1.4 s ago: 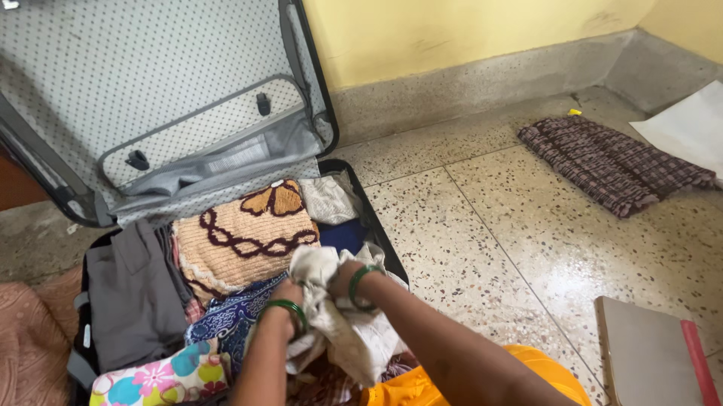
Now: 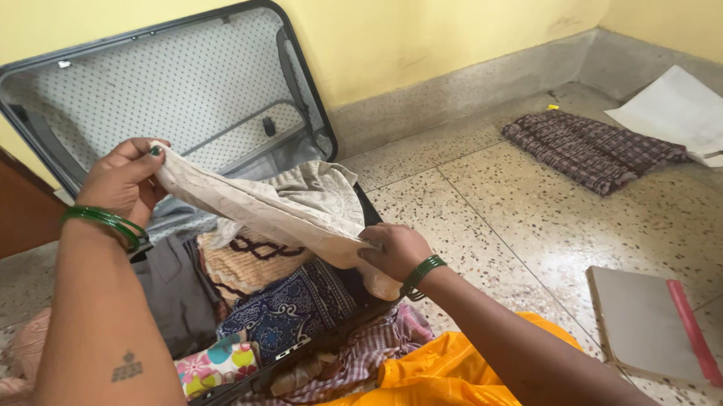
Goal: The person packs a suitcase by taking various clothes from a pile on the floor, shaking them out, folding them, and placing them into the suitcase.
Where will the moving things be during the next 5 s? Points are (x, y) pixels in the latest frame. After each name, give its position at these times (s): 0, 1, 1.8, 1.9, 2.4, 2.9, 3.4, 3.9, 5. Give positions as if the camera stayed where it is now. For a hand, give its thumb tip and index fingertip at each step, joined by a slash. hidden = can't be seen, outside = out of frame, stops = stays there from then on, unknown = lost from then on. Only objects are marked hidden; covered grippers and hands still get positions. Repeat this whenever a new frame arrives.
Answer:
cream floral lace cloth: (288, 212) (352, 224) (345, 213) (343, 212) (337, 206) (336, 209) (330, 209) (330, 202) (325, 203)
left hand: (156, 153)/(160, 148) (378, 150)/(371, 157) (364, 132)/(361, 133) (354, 125)/(354, 125) (337, 113)/(338, 114) (335, 111)/(335, 114) (330, 113)/(331, 114) (313, 101)/(314, 102) (305, 128)/(310, 102)
right hand: (362, 254)/(362, 238) (375, 201)/(387, 163) (393, 202)/(391, 191) (391, 203)/(393, 194) (374, 218)/(382, 204) (370, 213)/(373, 202) (374, 218)/(371, 208) (365, 226)/(366, 224) (375, 212)/(370, 204)

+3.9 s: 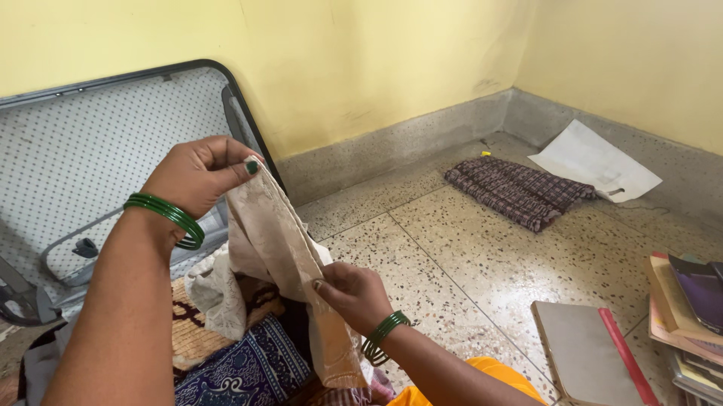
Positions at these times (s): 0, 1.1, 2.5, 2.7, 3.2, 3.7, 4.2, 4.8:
cream floral lace cloth: (277, 265) (272, 267) (292, 287) (288, 286) (263, 245) (247, 244) (240, 243) (229, 242)
left hand: (255, 167)/(256, 168) (249, 191)/(254, 165) (278, 265)/(280, 252) (270, 255)/(273, 243) (234, 171)/(234, 161) (162, 172)/(158, 166) (151, 169)/(147, 162) (123, 167)/(117, 161)
right hand: (316, 286)/(317, 284) (325, 273)/(319, 264) (320, 290)/(318, 274) (321, 289)/(319, 274) (339, 262)/(337, 244) (352, 261)/(348, 246) (356, 269)/(339, 269) (344, 309)/(349, 301)

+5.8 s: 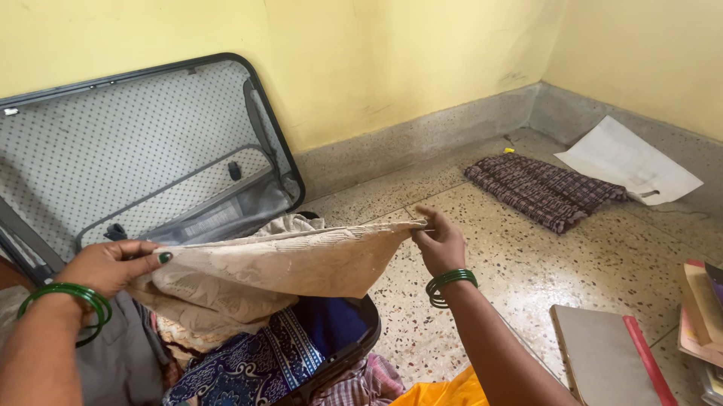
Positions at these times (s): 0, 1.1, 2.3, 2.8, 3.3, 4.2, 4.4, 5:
cream floral lace cloth: (265, 273) (291, 277) (284, 280) (238, 286) (82, 325) (208, 333) (200, 323) (215, 327)
left hand: (163, 259)/(167, 257) (291, 271)/(300, 263) (273, 305)/(263, 300) (190, 294)/(187, 290) outside outside (266, 375)/(282, 364) (280, 298)/(288, 290)
right hand: (413, 229)/(414, 213) (319, 286)/(324, 276) (318, 288)/(330, 274) (249, 256)/(265, 247) (170, 232)/(183, 233) (332, 276)/(326, 268) (312, 327)/(304, 324) (329, 397)/(341, 394)

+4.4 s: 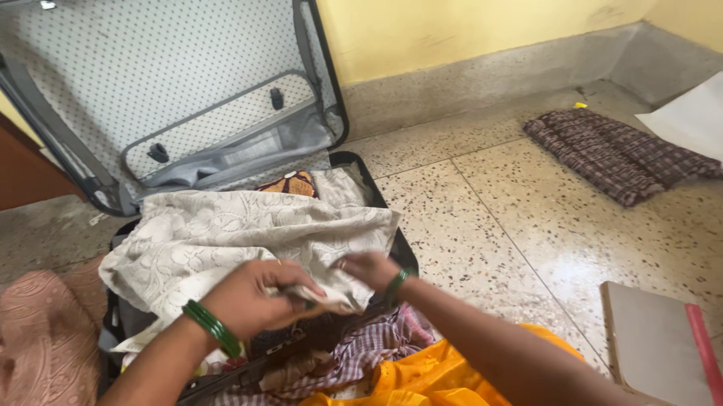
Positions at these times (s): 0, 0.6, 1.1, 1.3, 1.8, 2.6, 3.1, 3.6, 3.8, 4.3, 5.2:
cream floral lace cloth: (243, 246) (254, 254) (252, 262) (252, 262) (256, 256) (276, 254) (269, 254) (245, 255) stops
left hand: (305, 307)/(321, 298) (320, 235)/(328, 228) (337, 243)/(343, 238) (353, 245)/(358, 241) (381, 237)/(386, 233) (396, 238)/(393, 235) (390, 235)/(390, 231) (374, 239)/(377, 234) (370, 237)/(374, 232) (373, 241)/(376, 234) (377, 239)/(380, 226)
right hand: (345, 270)/(337, 266) (357, 337)/(368, 337) (360, 352)/(372, 346) (359, 324)/(361, 301) (378, 293)/(374, 284) (390, 281)/(390, 271) (387, 284)/(387, 271) (392, 248)/(398, 233) (385, 245)/(385, 231) (383, 244)/(381, 237) (385, 242)/(382, 236)

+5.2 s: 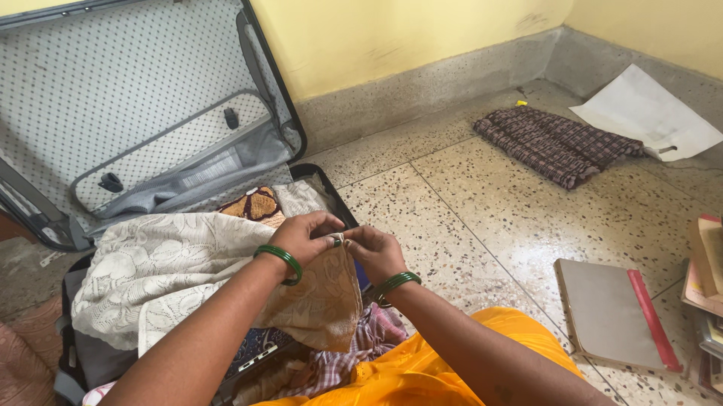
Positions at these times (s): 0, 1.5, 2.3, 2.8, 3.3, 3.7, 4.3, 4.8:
cream floral lace cloth: (209, 276) (200, 267) (198, 264) (202, 265) (203, 264) (202, 264) (206, 268) (208, 265)
left hand: (338, 242)/(340, 229) (227, 184)/(231, 178) (321, 222)/(323, 212) (337, 232)/(330, 219) (330, 242)/(333, 226) (342, 240)/(344, 228) (293, 224)/(296, 211) (294, 253)/(294, 236)
right hand: (347, 245)/(344, 239) (342, 260)/(344, 237) (336, 242)/(332, 211) (348, 242)/(342, 229) (355, 244)/(354, 236) (352, 246)/(351, 237) (354, 248)/(351, 240) (352, 241)/(346, 230)

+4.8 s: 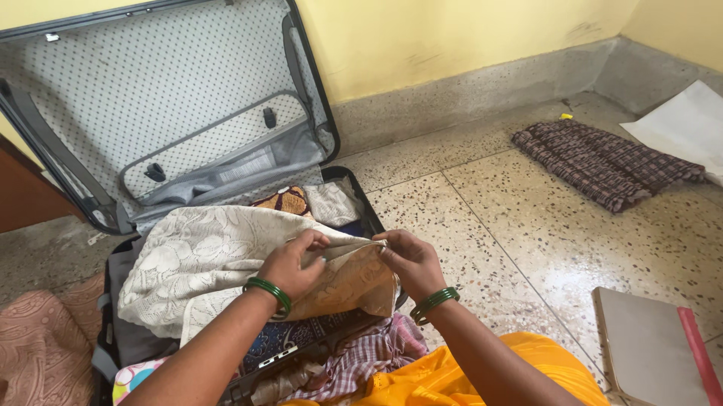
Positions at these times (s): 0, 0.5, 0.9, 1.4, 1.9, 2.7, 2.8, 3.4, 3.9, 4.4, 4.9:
left hand: (323, 260)/(324, 242) (317, 273)/(320, 241) (328, 279)/(330, 249) (314, 271)/(320, 272) (331, 274)/(319, 249) (339, 263)/(337, 243) (330, 262)/(334, 241) (291, 270)/(302, 250) (307, 276)/(312, 268) (299, 268)/(303, 256) (286, 244)/(293, 237)
right hand: (381, 252)/(376, 240) (377, 255)/(373, 242) (379, 253)/(374, 241) (381, 250)/(377, 238) (379, 251)/(374, 239) (381, 248)/(375, 236) (382, 248)/(376, 236) (394, 248)/(388, 238) (395, 247)/(389, 237) (388, 256)/(380, 246) (382, 266)/(372, 258)

